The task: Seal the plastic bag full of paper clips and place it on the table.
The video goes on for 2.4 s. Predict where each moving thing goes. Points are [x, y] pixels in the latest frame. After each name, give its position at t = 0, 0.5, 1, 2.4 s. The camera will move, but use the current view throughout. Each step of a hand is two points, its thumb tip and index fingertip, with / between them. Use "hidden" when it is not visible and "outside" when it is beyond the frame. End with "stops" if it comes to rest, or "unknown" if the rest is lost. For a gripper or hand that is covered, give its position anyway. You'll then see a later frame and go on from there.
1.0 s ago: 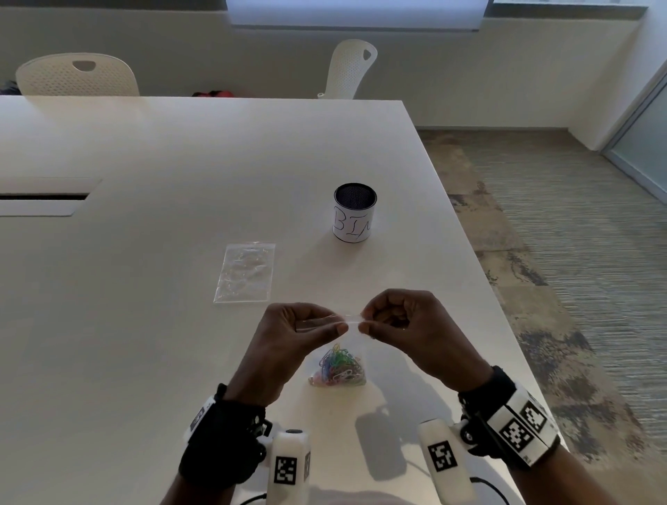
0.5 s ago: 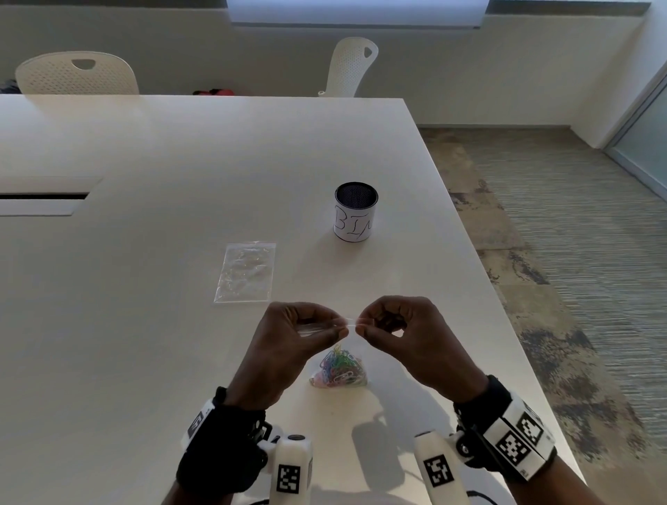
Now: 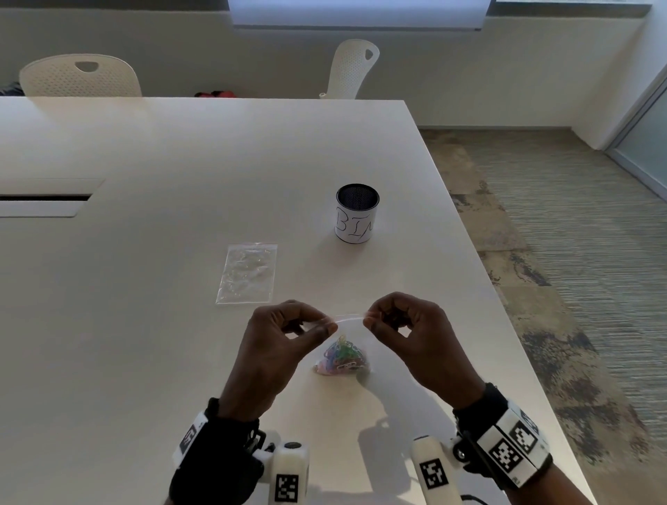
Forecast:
clear plastic bag of colorful paper clips: [342, 350] [343, 343] [335, 337] [306, 287]
left hand: [334, 330]/[330, 325] [317, 328]/[317, 327] [325, 324]/[328, 320] [227, 399]/[242, 389]
right hand: [368, 323]/[371, 323] [370, 321]/[374, 319] [365, 310]/[369, 304] [305, 292]/[326, 242]

